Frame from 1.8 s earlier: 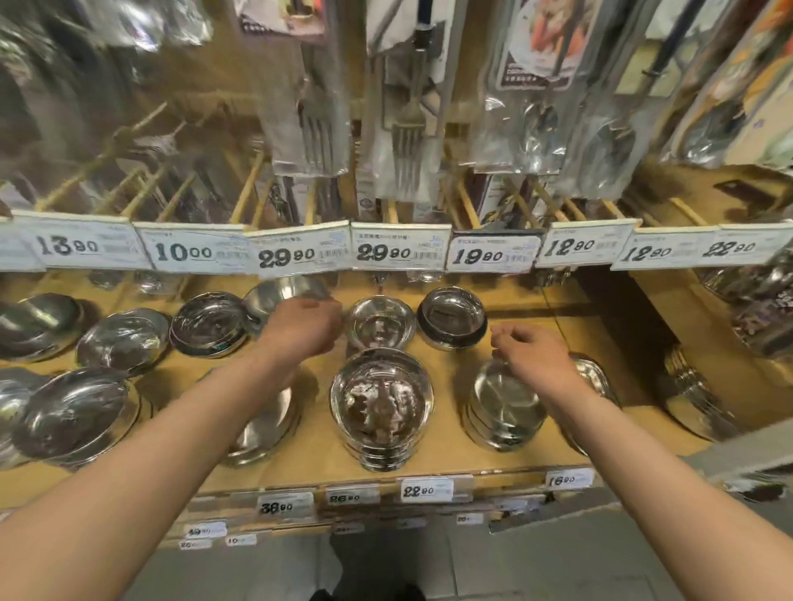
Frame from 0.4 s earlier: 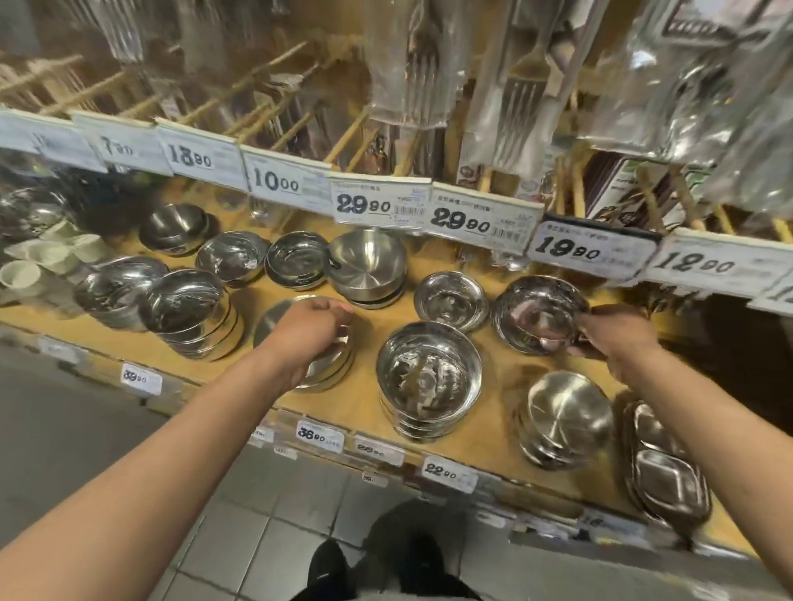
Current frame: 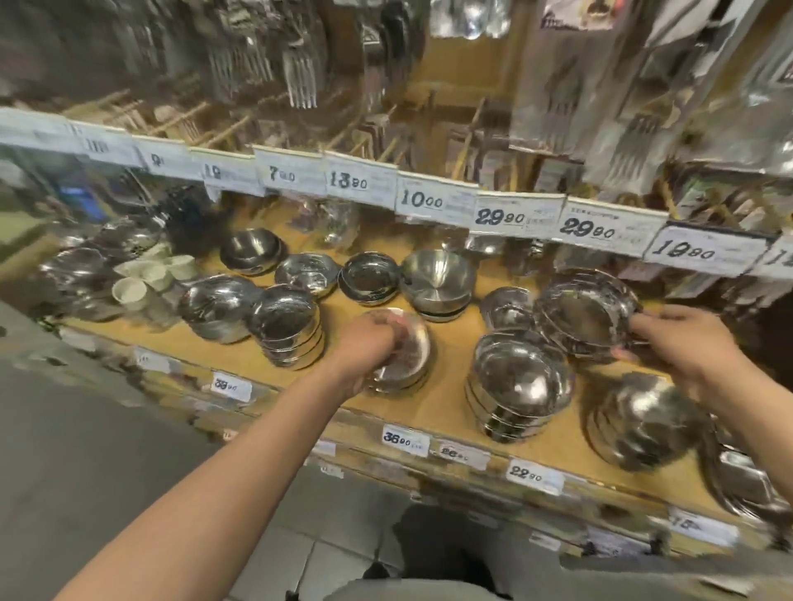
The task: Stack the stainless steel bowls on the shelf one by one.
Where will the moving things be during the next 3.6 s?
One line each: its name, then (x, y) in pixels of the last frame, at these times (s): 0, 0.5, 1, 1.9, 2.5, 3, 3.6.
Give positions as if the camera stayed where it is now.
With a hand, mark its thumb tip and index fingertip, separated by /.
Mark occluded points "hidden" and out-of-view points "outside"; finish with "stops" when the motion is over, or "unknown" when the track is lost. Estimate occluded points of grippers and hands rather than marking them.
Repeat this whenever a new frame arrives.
shiny straight-sided steel bowl: (586, 311) (364, 311) (274, 289) (276, 299) stops
left hand: (398, 335)/(412, 329) (320, 306)/(330, 317) (233, 288)/(239, 290) (242, 288)/(240, 297) (246, 291)/(240, 298) (246, 282)/(245, 292) (176, 267)/(188, 271)
right hand: (617, 325)/(621, 324) (395, 316)/(395, 305) (301, 287)/(304, 278) (297, 307)/(300, 304) (299, 306)/(298, 306) (302, 298)/(308, 311) (290, 285)/(303, 301)

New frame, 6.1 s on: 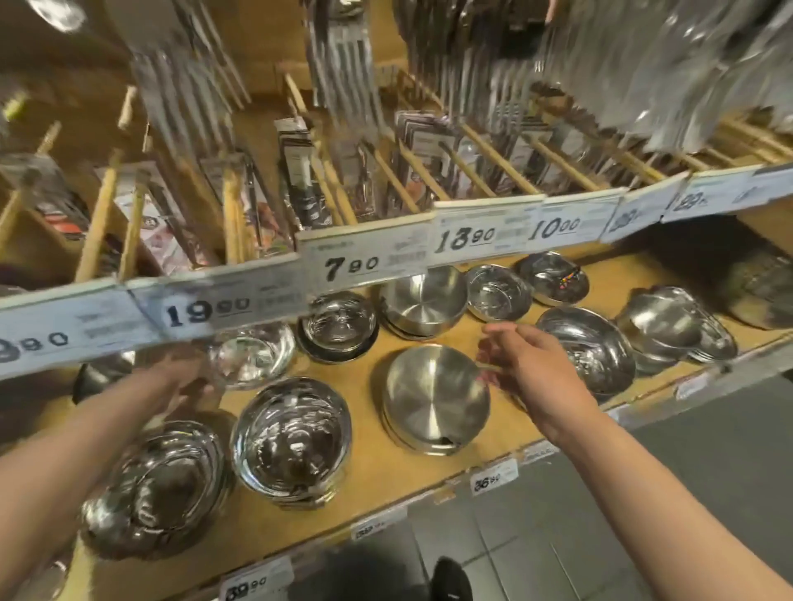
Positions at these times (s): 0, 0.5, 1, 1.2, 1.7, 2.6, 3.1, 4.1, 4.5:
wide-rimmed steel bowl: (248, 353) (311, 333) (409, 302) (453, 310) (483, 314) (528, 310) (553, 329) (114, 505) (131, 492)
wide-rimmed steel bowl: (497, 292) (497, 292) (497, 292) (497, 292) (493, 291) (578, 258) (670, 274) (237, 423) (195, 434)
right hand: (496, 334)/(480, 331) (558, 267)/(554, 273) (541, 288)/(540, 293) (531, 288)/(529, 291) (523, 291)/(536, 295) (598, 274)/(602, 275) (703, 304)/(714, 286) (291, 465)/(288, 448) (243, 481)/(238, 458)

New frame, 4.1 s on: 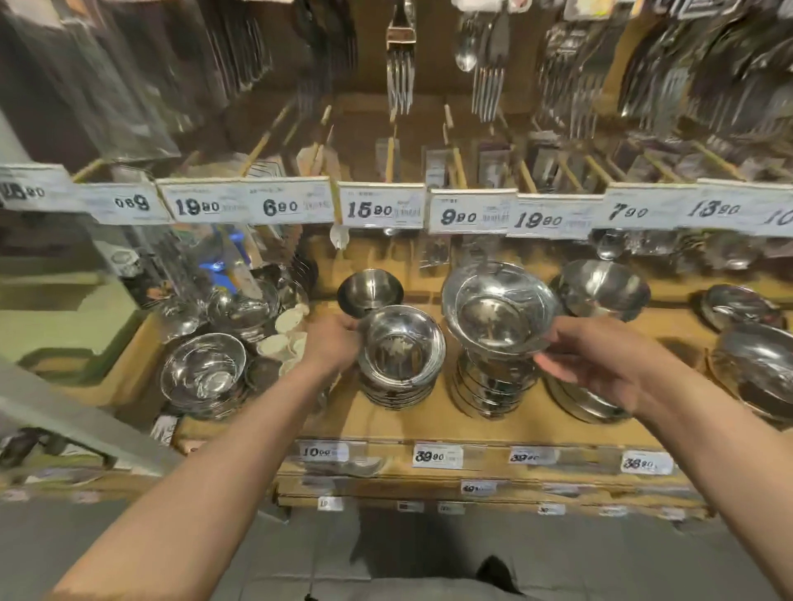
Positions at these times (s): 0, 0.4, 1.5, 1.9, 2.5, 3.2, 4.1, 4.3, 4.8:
wide-rimmed steel bowl: (400, 347) (395, 352) (369, 364) stops
wide-rimmed steel bowl: (499, 310) (472, 312) (409, 333) (411, 331) (410, 337) (414, 335) (410, 340) (410, 341) (417, 338)
left hand: (369, 328)/(371, 346) (353, 344)/(363, 351) (352, 337)/(358, 344) (344, 346)/(354, 352) (348, 349)/(357, 350) (347, 351)/(359, 352) (353, 348)/(361, 349) (349, 351)/(359, 354) (346, 350)/(355, 354)
right hand: (535, 342)/(531, 333) (501, 343)/(492, 333) (426, 359)/(426, 353) (429, 358)/(426, 355) (427, 364)/(426, 362) (434, 366)/(432, 364) (430, 371)/(426, 368) (429, 372)/(425, 368) (434, 369)/(432, 366)

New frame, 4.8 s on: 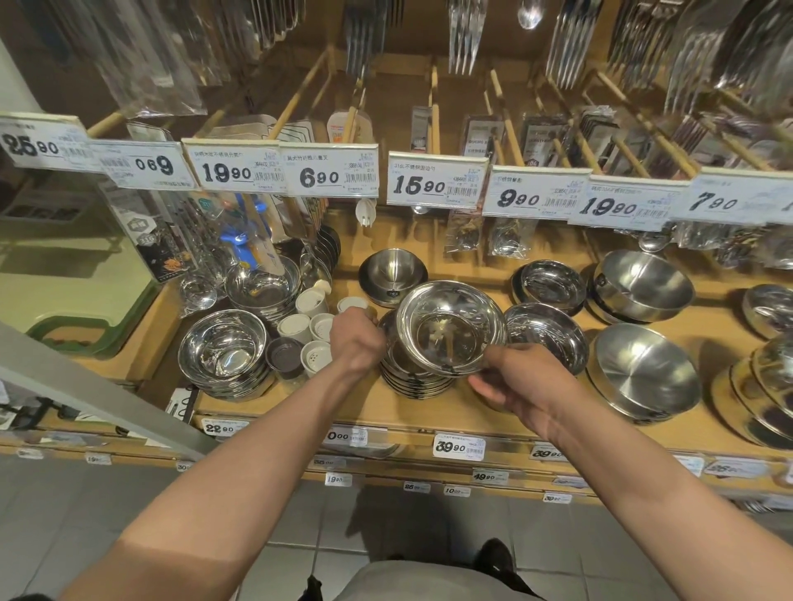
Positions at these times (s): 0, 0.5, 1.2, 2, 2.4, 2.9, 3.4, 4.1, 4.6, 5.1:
wide-rimmed steel bowl: (450, 327) (449, 328) (441, 330) (421, 333) stops
wide-rimmed steel bowl: (771, 311) (771, 311) (771, 311) (771, 311) (771, 311) (771, 311) (771, 311) (771, 311) (771, 311) (765, 330)
left hand: (370, 334)/(379, 339) (371, 339)/(379, 343) (373, 337)/(379, 339) (376, 331)/(377, 344) (379, 336)/(389, 336) (384, 331)/(389, 331) (415, 292)/(417, 289) (691, 293)/(705, 292) (720, 290)/(724, 297) (690, 328)/(695, 325)
right hand: (469, 363)/(465, 358) (470, 362)/(467, 359) (459, 365)/(455, 360) (444, 356)/(449, 353) (451, 359)/(449, 369) (450, 364)/(445, 376) (594, 339)/(580, 341) outside outside outside

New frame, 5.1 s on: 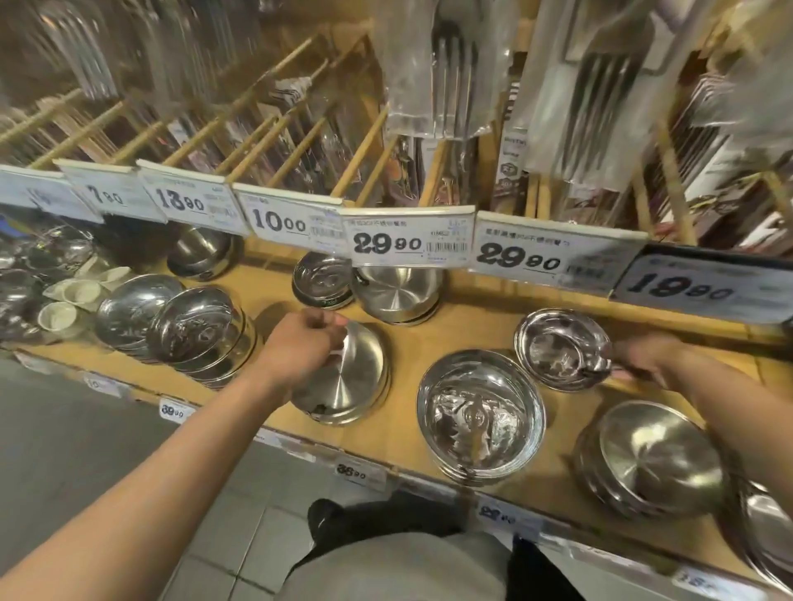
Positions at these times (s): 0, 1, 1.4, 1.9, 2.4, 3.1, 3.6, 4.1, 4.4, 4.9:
wide-rimmed steel bowl: (564, 348) (578, 329) (538, 341) (521, 319) (475, 349) (448, 389) (238, 348) (44, 279) (91, 297) (125, 299)
brushed steel bowl: (396, 289) (396, 289) (395, 290) (361, 279) (338, 338) (324, 364) (317, 363) stops
left hand: (339, 330)/(347, 328) (363, 275)/(361, 292) (366, 283)/(365, 289) (327, 284)/(342, 283) (308, 353)/(322, 347) (307, 402)/(309, 397) (186, 342)/(206, 343) (9, 285)/(16, 272) (67, 288)/(74, 286) (100, 294)/(109, 295)
right hand: (601, 353)/(611, 366) (612, 374)/(622, 351) (554, 393)/(582, 373) (542, 370)/(556, 351) (511, 410)/(532, 387) (476, 459)/(488, 412) (270, 397)/(272, 373) (73, 293)/(80, 297) (106, 306)/(114, 308) (137, 313)/(160, 312)

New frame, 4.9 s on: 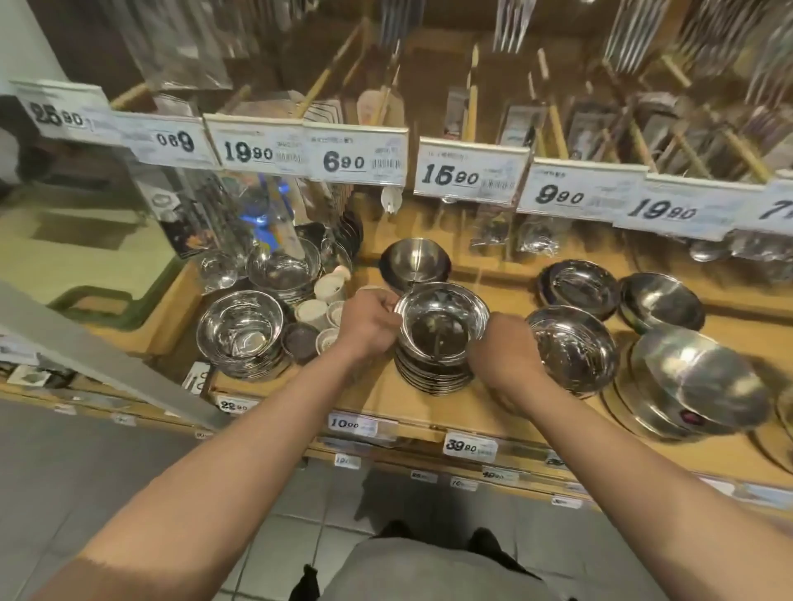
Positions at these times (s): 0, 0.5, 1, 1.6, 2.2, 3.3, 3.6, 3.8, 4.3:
wide-rimmed steel bowl: (440, 322) (441, 326) (441, 327) (442, 329) (443, 330) (458, 335) stops
left hand: (395, 318)/(400, 318) (398, 323)/(401, 322) (393, 327)/(400, 322) (393, 327)/(392, 327) (397, 329)/(400, 333) (703, 382)/(681, 364) (650, 371)/(643, 349) (649, 373)/(643, 363) (665, 375)/(634, 356)
right hand: (479, 338)/(485, 335) (485, 349)/(481, 348) (484, 354)/(487, 341) (477, 352)/(486, 333) (485, 358)/(486, 338) (731, 394)/(746, 399) (742, 386)/(741, 389) (740, 386)/(730, 376) (739, 388)/(724, 377)

